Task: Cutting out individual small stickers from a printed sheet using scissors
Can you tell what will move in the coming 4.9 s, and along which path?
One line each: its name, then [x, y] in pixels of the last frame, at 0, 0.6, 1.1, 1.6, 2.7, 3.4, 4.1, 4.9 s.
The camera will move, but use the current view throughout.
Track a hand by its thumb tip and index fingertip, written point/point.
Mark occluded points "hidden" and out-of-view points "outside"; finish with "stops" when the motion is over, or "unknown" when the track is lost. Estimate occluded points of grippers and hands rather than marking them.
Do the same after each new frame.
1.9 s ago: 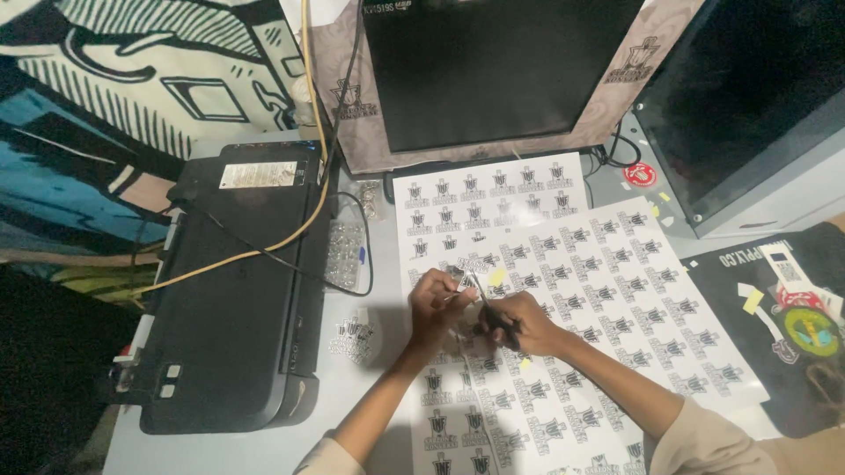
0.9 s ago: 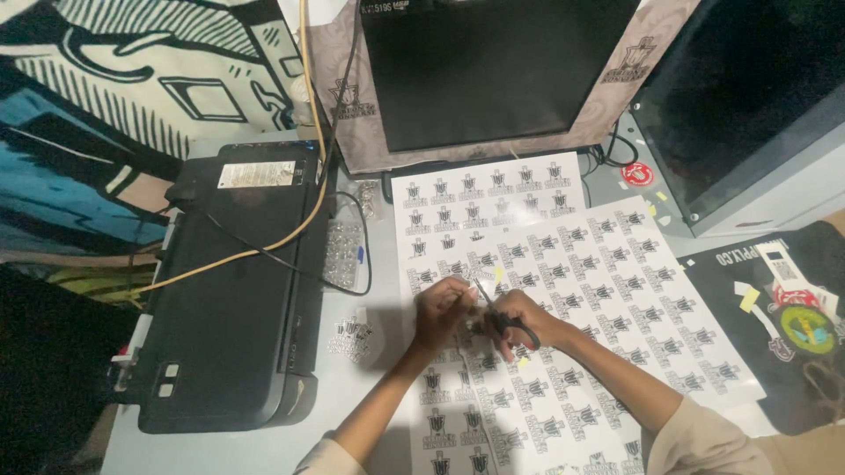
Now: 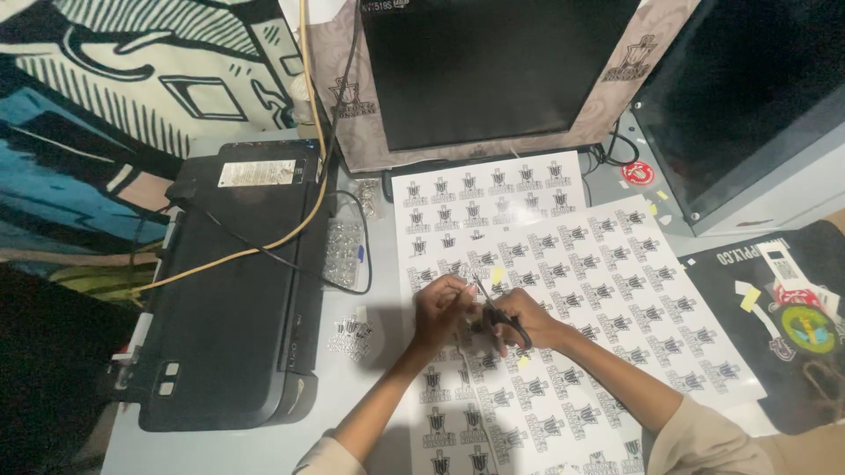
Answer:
left hand: [474, 286]/[471, 294] [477, 288]/[470, 299] [476, 293]/[469, 299] [475, 293]/[469, 303] [475, 293]/[468, 300] [478, 296]/[467, 313] [473, 294]/[463, 306] [473, 296]/[465, 305]

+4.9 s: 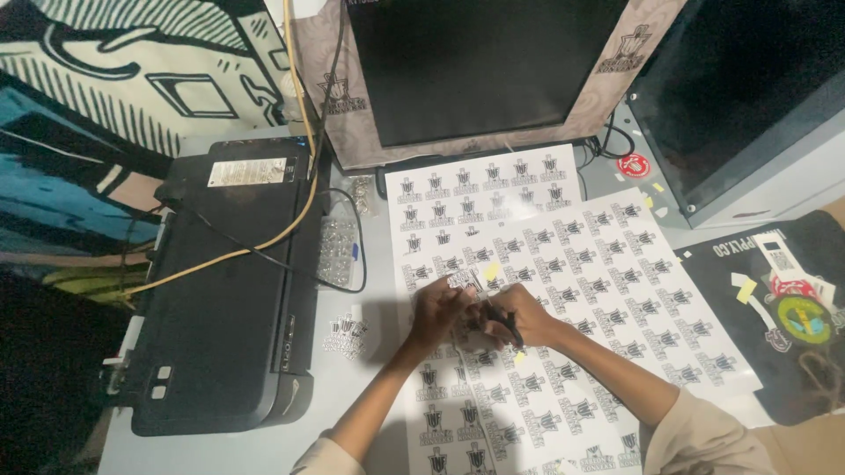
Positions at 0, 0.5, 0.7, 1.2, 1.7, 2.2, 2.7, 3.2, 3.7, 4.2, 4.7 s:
black-handled scissors: [490, 307] [489, 307] [489, 307] [486, 286] stops
small logo sticker: [463, 280] [463, 279] [462, 279] [462, 260] [466, 257] stops
left hand: [468, 294]/[461, 302] [471, 294]/[460, 306] [463, 283]/[459, 304] [463, 264]/[466, 284] [467, 262]/[470, 276] [467, 267]/[466, 286] [465, 266]/[467, 283] [469, 267]/[469, 284] [470, 268]/[470, 272] stops
right hand: [477, 330]/[498, 331] [476, 329]/[499, 329] [473, 331]/[495, 331] [472, 306]/[481, 316] [473, 305]/[480, 312] [472, 308]/[479, 311] [470, 311]/[484, 312] [473, 309]/[486, 306] stops

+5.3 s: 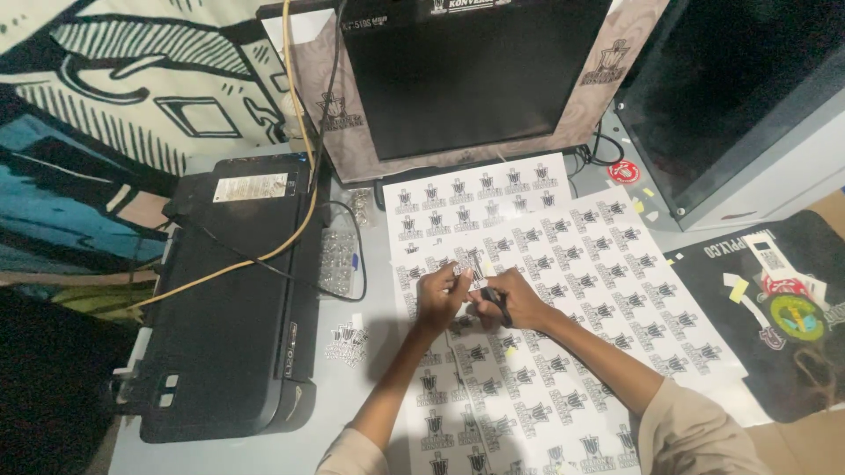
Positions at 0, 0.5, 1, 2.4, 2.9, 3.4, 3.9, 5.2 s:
small logo sticker: [467, 269] [468, 269] [469, 271] [483, 284] [483, 282] [482, 284] [478, 287] [475, 290]
left hand: [466, 274]/[466, 274] [466, 274]/[467, 284] [468, 275]/[469, 285] [472, 277]/[471, 293] [473, 279]/[468, 293] [472, 278]/[470, 291] [465, 277]/[465, 293] [463, 284]/[462, 297]
right hand: [473, 311]/[480, 309] [473, 312]/[481, 309] [470, 311]/[481, 308] [483, 312]/[497, 322] [481, 310]/[493, 316] [482, 311]/[490, 317] [479, 320]/[486, 319] [482, 327]/[499, 324]

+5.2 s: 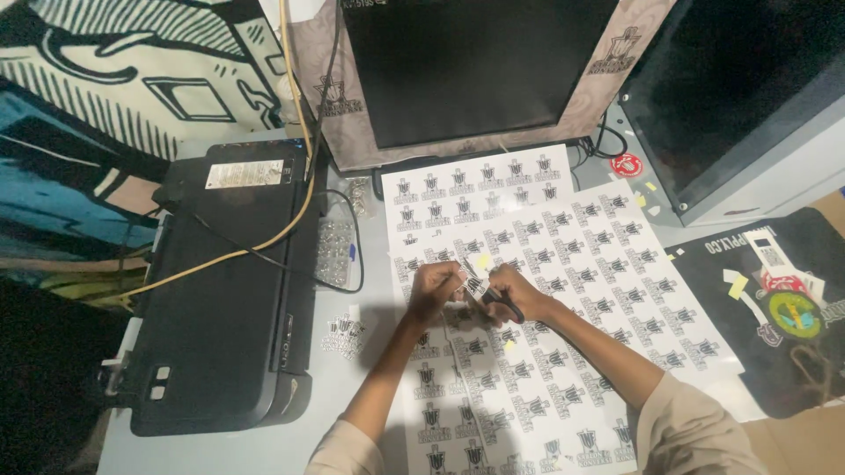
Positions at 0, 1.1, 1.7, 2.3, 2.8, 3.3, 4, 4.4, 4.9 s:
black-handled scissors: [488, 290] [487, 291] [488, 282] [486, 284] [486, 283] [485, 287] [520, 240] [513, 243] [511, 245]
small logo sticker: [474, 284] [472, 283] [474, 282] [472, 275] [471, 278] [464, 270] [475, 264] stops
left hand: [462, 277]/[460, 290] [462, 279]/[460, 291] [471, 280]/[469, 294] [468, 268]/[471, 280] [471, 272]/[470, 282] [457, 266]/[459, 277] [462, 263]/[458, 261] [479, 271]/[476, 268] [474, 267]/[472, 266]
right hand: [481, 321]/[497, 318] [479, 309]/[494, 311] [480, 305]/[491, 316] [482, 300]/[481, 315] [478, 307]/[491, 319] [479, 309]/[495, 317] [490, 255]/[492, 252] [485, 267]/[494, 254] [480, 268]/[493, 253]

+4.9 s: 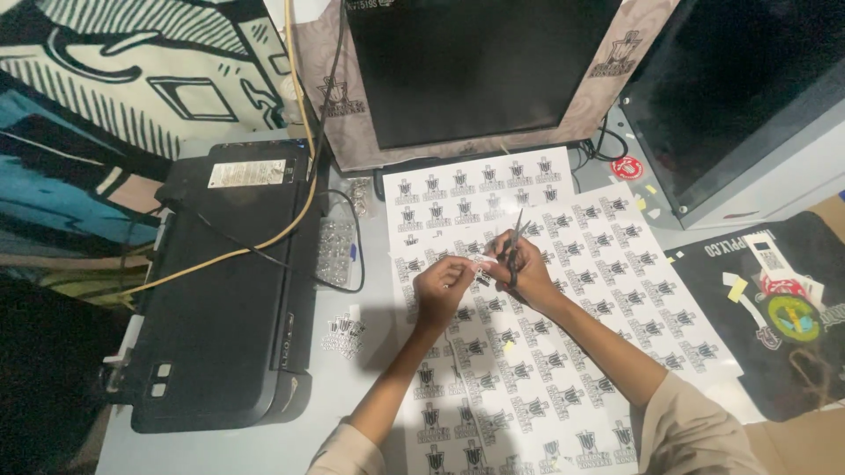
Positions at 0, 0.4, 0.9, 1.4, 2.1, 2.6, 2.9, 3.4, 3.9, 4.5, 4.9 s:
black-handled scissors: [512, 245] [516, 244] [516, 244] [518, 245] [491, 292] stops
left hand: [475, 268]/[473, 266] [472, 265]/[470, 263] [465, 263]/[464, 258] [460, 261]/[460, 257] [462, 264]/[458, 257] [474, 271]/[463, 261] [475, 271]/[462, 260] [472, 269]/[458, 257] [479, 268]/[475, 266] stops
right hand: [481, 268]/[494, 254] [485, 268]/[495, 256] [485, 270]/[490, 258] [482, 264]/[486, 260] [478, 318]/[491, 330] [482, 315]/[503, 330] [484, 314]/[500, 324] [482, 311]/[499, 323] [481, 308]/[495, 326] [495, 303]/[500, 334] [489, 306]/[505, 338]

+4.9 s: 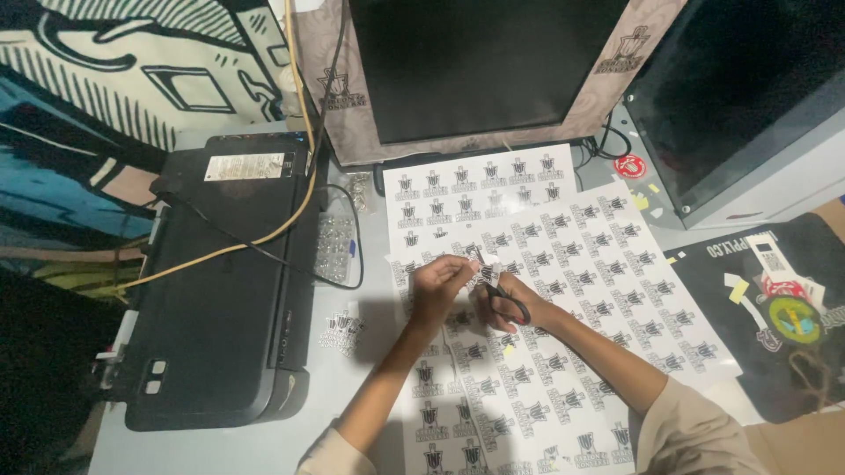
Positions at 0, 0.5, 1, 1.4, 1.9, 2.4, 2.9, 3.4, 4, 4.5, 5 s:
right hand: [490, 303]/[505, 335] [481, 298]/[505, 332] [480, 296]/[503, 326] [477, 300]/[500, 326] [475, 299]/[496, 325] [476, 296]/[498, 324] [479, 313]/[506, 330] [476, 316]/[504, 334] [480, 317]/[503, 334] [482, 304]/[500, 327] [484, 297]/[500, 321]

